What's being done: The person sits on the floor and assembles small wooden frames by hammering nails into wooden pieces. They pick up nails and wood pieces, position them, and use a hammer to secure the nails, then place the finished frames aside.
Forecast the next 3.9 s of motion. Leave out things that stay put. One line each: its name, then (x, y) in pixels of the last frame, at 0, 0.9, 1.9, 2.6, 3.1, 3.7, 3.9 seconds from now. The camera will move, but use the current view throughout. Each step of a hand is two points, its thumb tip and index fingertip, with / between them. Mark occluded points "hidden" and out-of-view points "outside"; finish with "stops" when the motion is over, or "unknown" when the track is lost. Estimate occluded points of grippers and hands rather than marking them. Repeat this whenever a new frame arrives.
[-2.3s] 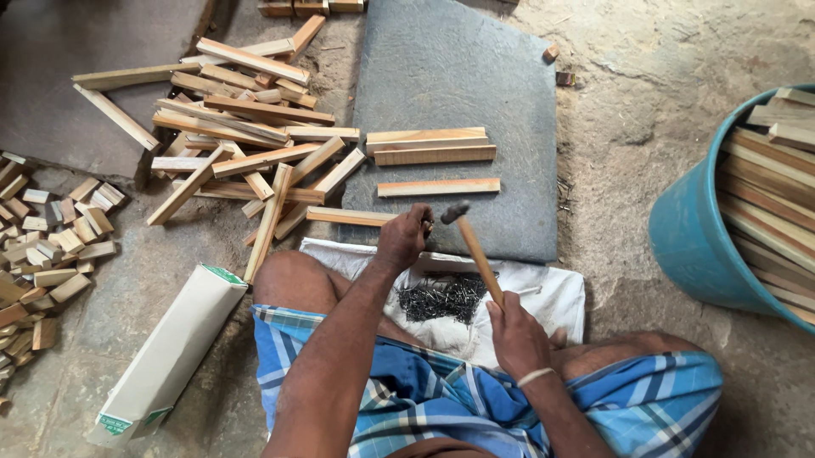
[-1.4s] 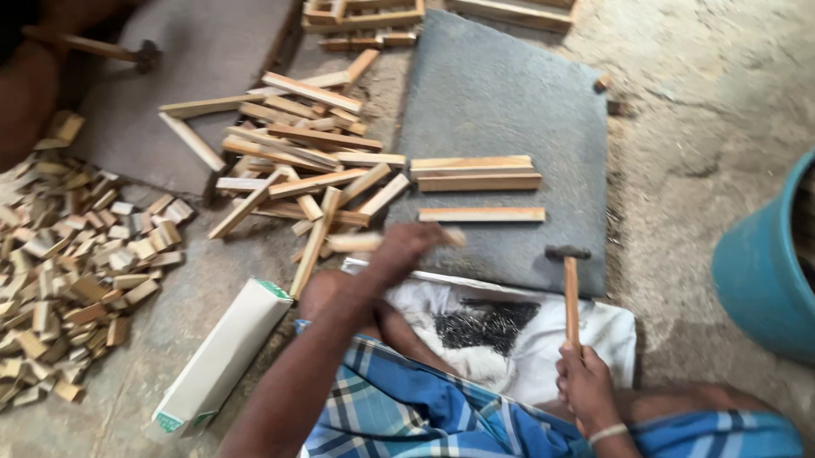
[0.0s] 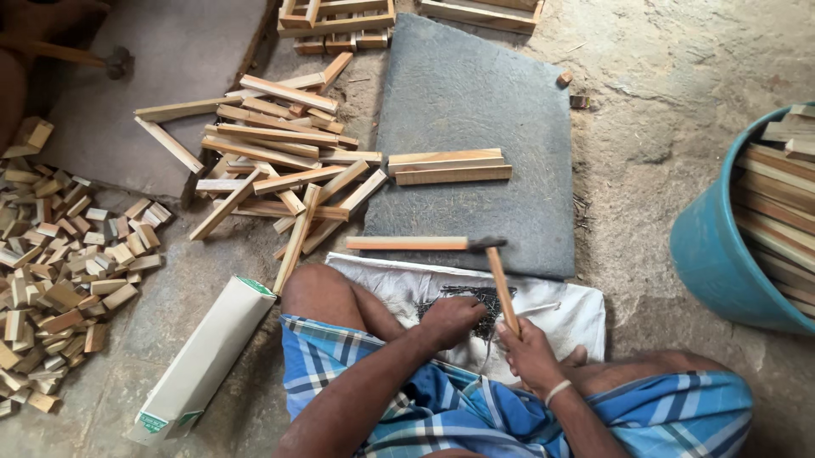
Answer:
wooden-handled hammer: (500, 284) (513, 274) (512, 275) (510, 276) (508, 257) (539, 262) (482, 270)
orange and white wooden strip: (407, 243) (407, 243) (407, 243) (390, 239) stops
left hand: (473, 324)/(478, 316) (458, 315)/(465, 309) (449, 302)/(464, 294) (452, 239)/(451, 237) (455, 243)/(449, 244) (445, 250)/(445, 225) (445, 248)/(444, 228)
right hand: (497, 326)/(499, 333) (503, 314)/(506, 322) (500, 316)/(503, 323) (504, 314)/(502, 322) (509, 307)/(518, 300) (529, 318)/(541, 302) (502, 314)/(516, 308)

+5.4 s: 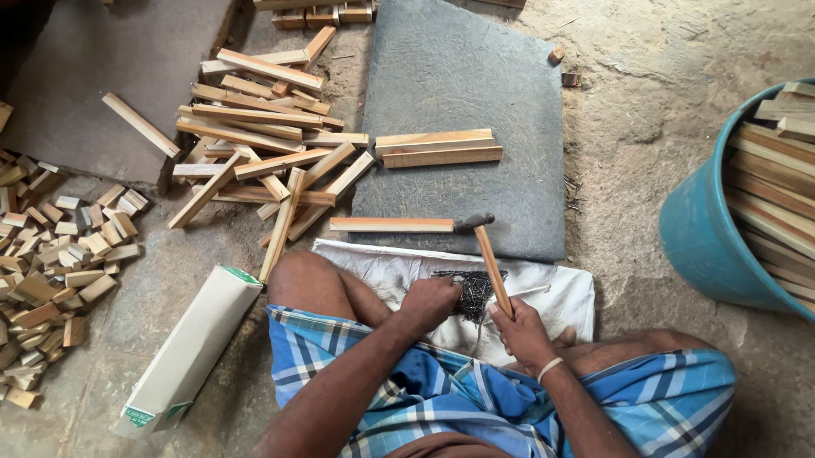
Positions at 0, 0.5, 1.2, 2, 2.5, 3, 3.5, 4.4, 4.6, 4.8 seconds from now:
wooden-handled hammer: (492, 263) (505, 262) (505, 263) (504, 247) (491, 246) (526, 258) (525, 260) (502, 265) (494, 269) (493, 267)
orange and white wooden strip: (392, 225) (392, 225) (386, 228) (385, 225) (386, 227) (371, 228) (184, 145) stops
left hand: (449, 301)/(452, 296) (434, 262)/(439, 258) (443, 223)/(446, 213) (440, 223)/(441, 209) (432, 228)/(430, 200) (403, 223)/(423, 210) (426, 172)/(427, 149) (432, 280)/(440, 272) (471, 313)/(475, 305) (466, 308)/(469, 302)
right hand: (491, 308)/(493, 316) (497, 304)/(501, 314) (497, 305)/(499, 313) (514, 301)/(523, 297) (495, 303)/(508, 293) (519, 298)/(515, 309) (514, 300)/(512, 311) (499, 305)/(500, 318) (494, 309)/(497, 322) (493, 308)/(496, 321)

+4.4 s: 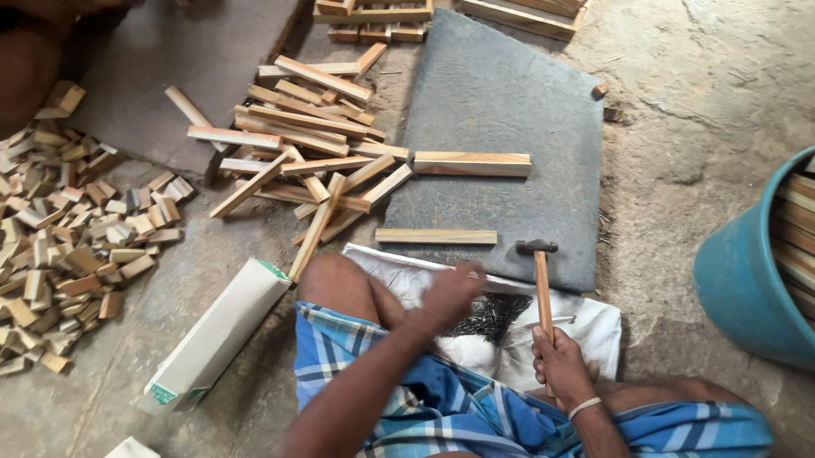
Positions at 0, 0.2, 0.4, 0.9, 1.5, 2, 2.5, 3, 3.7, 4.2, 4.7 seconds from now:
wooden-handled hammer: (542, 289) (534, 292) (533, 290) (543, 290) (543, 283) (541, 267) (599, 274) (561, 274) (544, 290) stops
left hand: (469, 294)/(477, 288) (504, 333)/(509, 326) (499, 327)/(503, 322) (487, 278)/(492, 280) (493, 237)/(496, 219) (493, 238)/(495, 222) (480, 234)/(485, 205) (496, 235)/(505, 219) (475, 302)/(482, 292) (490, 306)/(491, 303) (471, 242)/(477, 237)
right hand: (535, 329)/(534, 343) (530, 333)/(530, 346) (529, 331)/(530, 345) (532, 326)/(533, 339) (532, 324)/(530, 336) (542, 316)/(554, 315) (574, 326)/(582, 318) (556, 325)/(558, 335) (538, 329)/(538, 343) stops

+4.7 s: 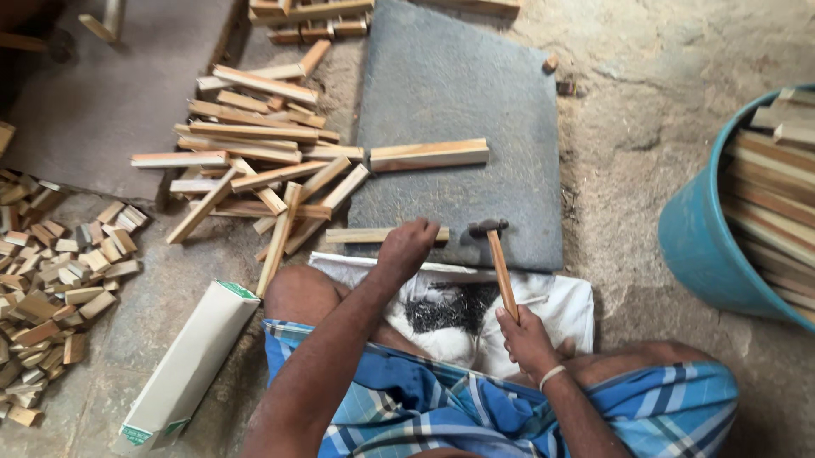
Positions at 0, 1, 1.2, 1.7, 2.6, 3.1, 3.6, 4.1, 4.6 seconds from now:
wooden-handled hammer: (502, 271) (530, 257) (479, 261) (530, 258) (527, 263) (526, 278) (522, 276) (486, 280) (496, 277)
tan wooden strip: (386, 235) (384, 230) (387, 231) (267, 150) (233, 142) stops
pale wooden strip with reddish streak: (429, 159) (429, 159) (429, 159) (429, 159) (442, 162) (407, 240) (387, 240) stops
left hand: (426, 235)/(432, 229) (436, 228)/(436, 199) (430, 226)/(433, 193) (346, 178)/(354, 155) (416, 192)/(418, 180) (380, 244)/(390, 235) (441, 304)/(442, 296) (443, 305)/(443, 301) (441, 302)/(440, 292)
right hand: (498, 311)/(502, 324) (519, 313)/(529, 300) (496, 309)/(508, 303) (514, 304)/(515, 313) (513, 302)/(510, 310) (514, 316)/(515, 324) (509, 316)/(510, 322) (487, 323)/(486, 326) (489, 318)/(491, 324)

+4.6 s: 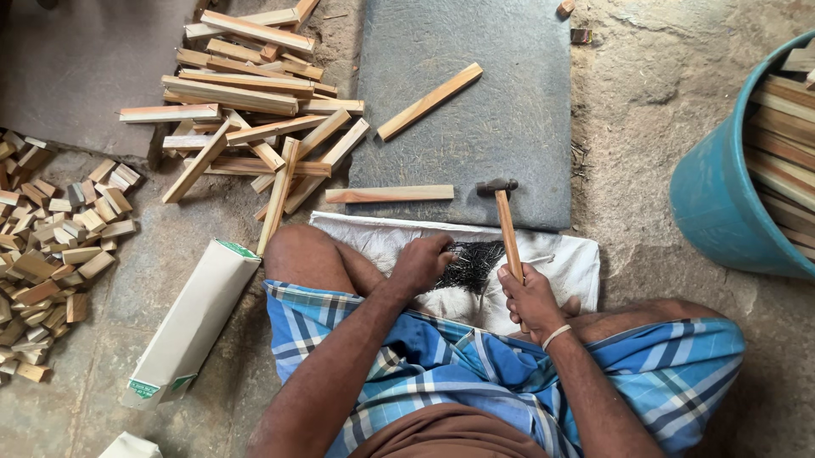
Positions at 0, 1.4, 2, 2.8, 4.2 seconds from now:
wooden-handled hammer: (507, 230) (508, 225) (508, 226) (500, 226) (567, 240)
left hand: (451, 256)/(449, 247) (480, 217)/(473, 205) (455, 264)/(459, 257) (435, 214)/(433, 204) (434, 190)/(443, 156)
right hand: (499, 271)/(500, 277) (500, 264)/(499, 273) (497, 267)/(498, 272) (498, 267)/(499, 278) (528, 268)/(539, 252)

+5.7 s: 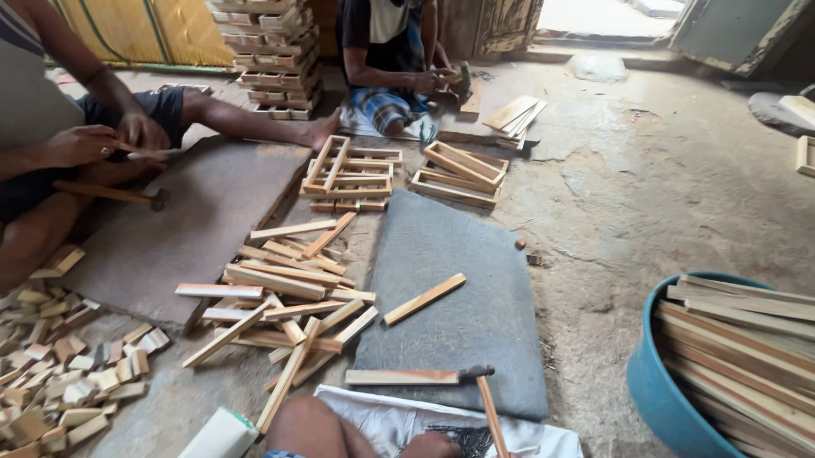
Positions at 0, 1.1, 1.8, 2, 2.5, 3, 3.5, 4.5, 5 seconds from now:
wooden-handled hammer: (490, 412) (472, 397) (478, 388) (472, 385) (510, 409) (504, 398) stops
pale wooden strip with reddish streak: (401, 377) (401, 377) (380, 351) (378, 351) (377, 352) (370, 355) (371, 383) (380, 388) (289, 316)
left hand: (451, 457)/(453, 451) (422, 363)/(424, 352) (421, 361)/(425, 347) (421, 361)/(423, 349) (415, 359)/(414, 335) (389, 351)/(404, 338) (384, 395)/(392, 387) (393, 405)/(402, 391) (288, 304)/(294, 303)
right hand: (471, 438)/(474, 447) (477, 439)/(479, 455) (482, 434)/(487, 438) (478, 434)/(489, 420) (492, 437)/(500, 421) (502, 441)/(501, 454) (498, 434)/(499, 450) (491, 443)/(497, 451) (485, 443)/(492, 448)

